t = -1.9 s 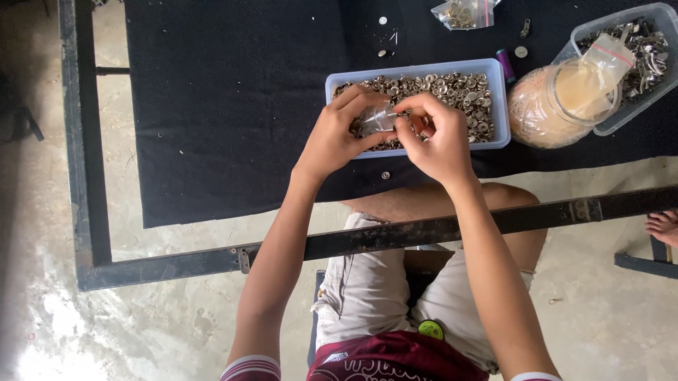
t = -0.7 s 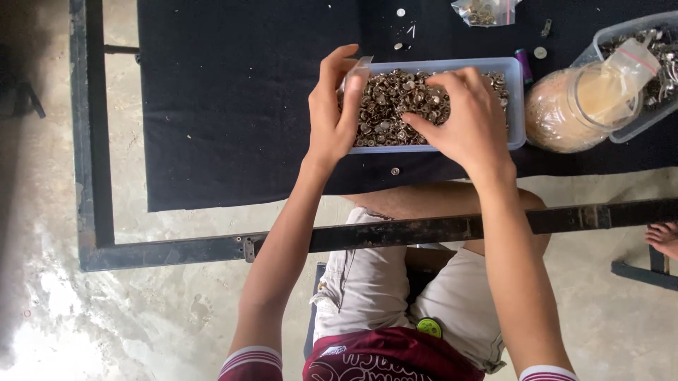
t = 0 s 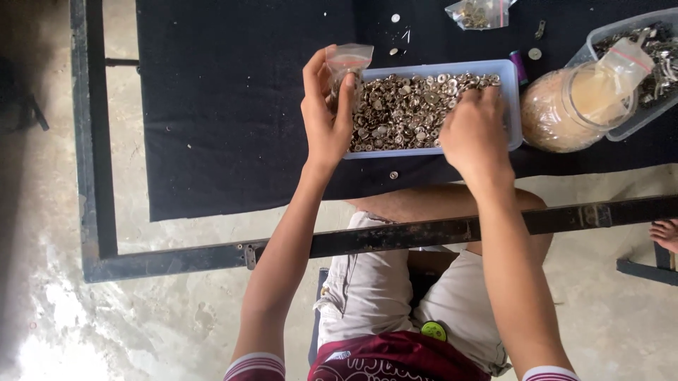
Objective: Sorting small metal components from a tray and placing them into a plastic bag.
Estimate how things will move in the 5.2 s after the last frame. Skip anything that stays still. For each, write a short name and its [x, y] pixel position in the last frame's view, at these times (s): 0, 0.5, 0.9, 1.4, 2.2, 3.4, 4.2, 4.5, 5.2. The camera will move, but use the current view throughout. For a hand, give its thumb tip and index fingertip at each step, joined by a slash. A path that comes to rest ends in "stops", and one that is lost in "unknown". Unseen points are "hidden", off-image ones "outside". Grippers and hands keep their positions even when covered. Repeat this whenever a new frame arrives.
small clear zip bag of metal parts: [345, 72] [362, 77] [355, 77] [344, 74] [355, 78] [354, 120] [361, 120] [362, 118] [363, 124]
left hand: [348, 79]/[334, 50] [361, 86]/[353, 52] [353, 84]/[345, 53] [343, 79]/[325, 46] [357, 85]/[350, 52] [369, 126]/[365, 114] [374, 113]/[376, 105] [375, 108]/[380, 98] [387, 114]/[383, 109]
right hand: [457, 111]/[468, 104] [407, 99]/[401, 76] [405, 111]/[400, 99] [397, 121]/[403, 100] [391, 114]/[389, 102] [397, 118]/[394, 111] [406, 111]/[395, 111] [391, 119]/[392, 106] [393, 116]/[391, 106]

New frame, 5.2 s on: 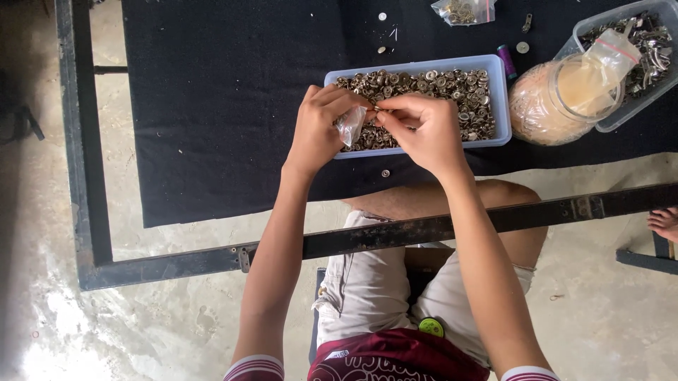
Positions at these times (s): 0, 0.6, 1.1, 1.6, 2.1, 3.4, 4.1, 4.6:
small clear zip bag of metal parts: [351, 124] [357, 120] [358, 120] [325, 91] [291, 81] [313, 87] [337, 110] [339, 109]
left hand: [374, 113]/[370, 109] [381, 123]/[366, 108] [379, 123]/[369, 103] [353, 86]/[331, 79] [319, 72]/[282, 70] [338, 79]/[310, 74] [354, 124]/[345, 87] [337, 114]/[346, 92]
right hand: [381, 116]/[378, 105] [371, 117]/[366, 112] [376, 115]/[368, 115] [393, 100]/[385, 91] [380, 107]/[374, 100] [366, 119]/[366, 98] [370, 133]/[370, 118] [368, 125]/[374, 105]

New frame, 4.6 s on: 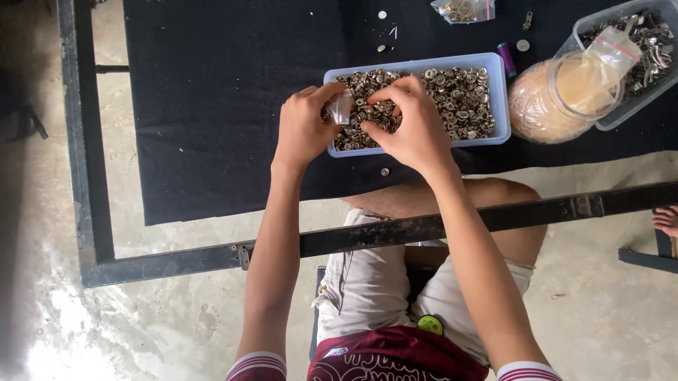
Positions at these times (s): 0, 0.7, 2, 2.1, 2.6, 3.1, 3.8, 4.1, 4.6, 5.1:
small clear zip bag of metal parts: [338, 108] [339, 108] [349, 111] [351, 114] [352, 118] [354, 118] [352, 116] [352, 116] [350, 112] [348, 110]
left hand: [336, 112]/[345, 91] [350, 108]/[352, 86] [359, 100]/[364, 86] [367, 105]/[369, 89] [364, 102]/[371, 96] [365, 102]/[372, 98] [364, 104]/[372, 93] [366, 98]/[369, 96] [357, 102]/[365, 94] [356, 91]/[366, 87]
right hand: [367, 124]/[373, 103] [395, 95]/[395, 74] [387, 97]/[383, 91] [385, 96]/[380, 91] [374, 104]/[372, 98] [377, 105]/[375, 97] [373, 106]/[374, 96] [390, 91]/[388, 84] [388, 104]/[389, 91] [392, 96]/[389, 80]

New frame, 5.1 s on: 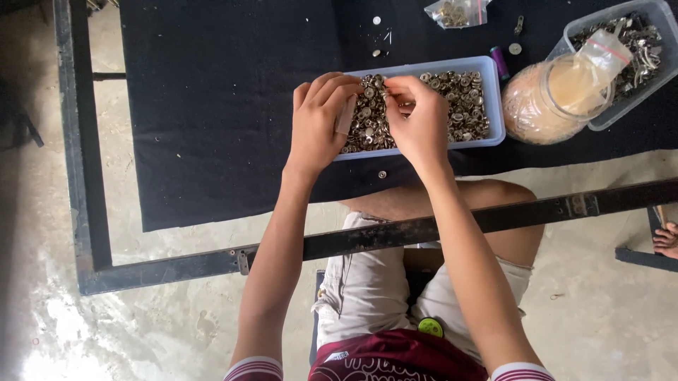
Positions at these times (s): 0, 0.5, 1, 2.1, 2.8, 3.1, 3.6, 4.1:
small clear zip bag of metal parts: [345, 114] [347, 118] [352, 123] [352, 104] [361, 85] [351, 78] [345, 76] [353, 99]
left hand: [353, 95]/[362, 92] [355, 101]/[368, 94] [366, 106]/[374, 100] [371, 125]/[365, 66] [365, 109]/[353, 80] [354, 94]/[352, 85] [348, 90]/[346, 66] [360, 110]/[343, 114]
right hand: [388, 100]/[385, 84] [381, 110]/[382, 96] [375, 111]/[373, 104] [369, 112]/[365, 108] [389, 93]/[392, 82] [419, 86]/[430, 79] [422, 101]/[422, 79] [427, 106]/[412, 90]

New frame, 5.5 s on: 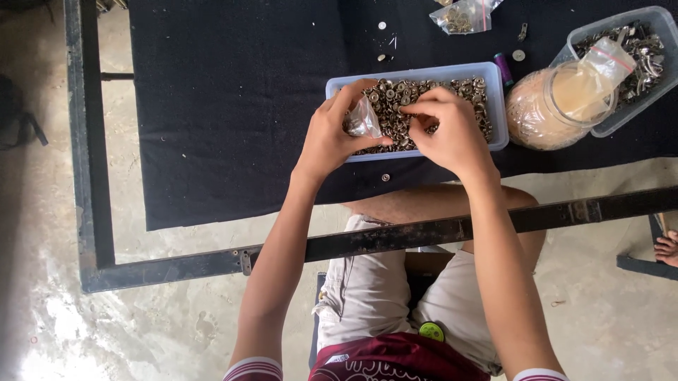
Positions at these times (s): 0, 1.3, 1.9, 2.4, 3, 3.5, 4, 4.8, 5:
small clear zip bag of metal parts: [361, 119] [364, 119] [363, 120] [319, 99] [321, 77] [339, 101] [348, 110] [354, 116] [354, 105]
left hand: [392, 143]/[375, 79] [392, 136]/[379, 101] [388, 135]/[380, 98] [342, 93]/[325, 84] [335, 85]/[320, 70] [341, 97]/[340, 85] [350, 107]/[362, 98] [357, 108]/[371, 99] [358, 101]/[363, 96]
right hand: [415, 118]/[404, 110] [418, 106]/[417, 101] [397, 107]/[381, 96] [378, 115]/[372, 109] [369, 125]/[370, 103] [376, 124]/[378, 98] [368, 124]/[378, 100] stops

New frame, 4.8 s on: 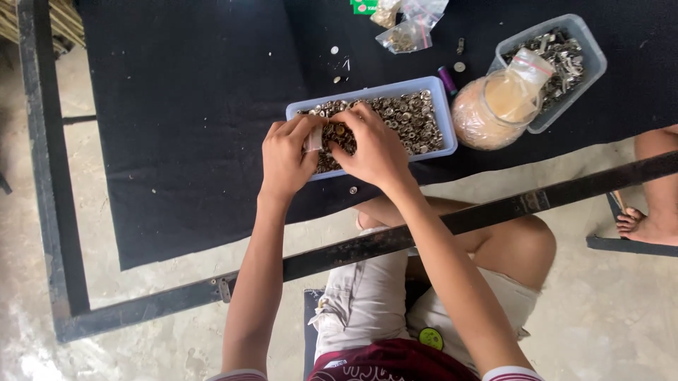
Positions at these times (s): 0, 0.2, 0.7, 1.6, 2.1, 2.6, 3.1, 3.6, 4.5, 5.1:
small clear zip bag of metal parts: [312, 139] [312, 128] [252, 113] [273, 133] [299, 157] [282, 146] [259, 134] [288, 153] stops
left hand: [315, 130]/[326, 121] [315, 124]/[320, 119] [230, 89]/[254, 82] [267, 144]/[275, 111] [313, 155]/[309, 138] [284, 140]/[300, 128] [254, 149]/[261, 111] [300, 161]/[288, 135] [294, 158]/[293, 130] [297, 159]/[290, 124]
right hand: [326, 146]/[333, 122] [326, 147]/[334, 124] [326, 143]/[334, 123] [327, 137]/[328, 121] [336, 134]/[333, 125] [331, 156]/[334, 133] [328, 155]/[328, 137] [331, 156]/[330, 140] [327, 157]/[330, 135] [341, 148]/[337, 131]

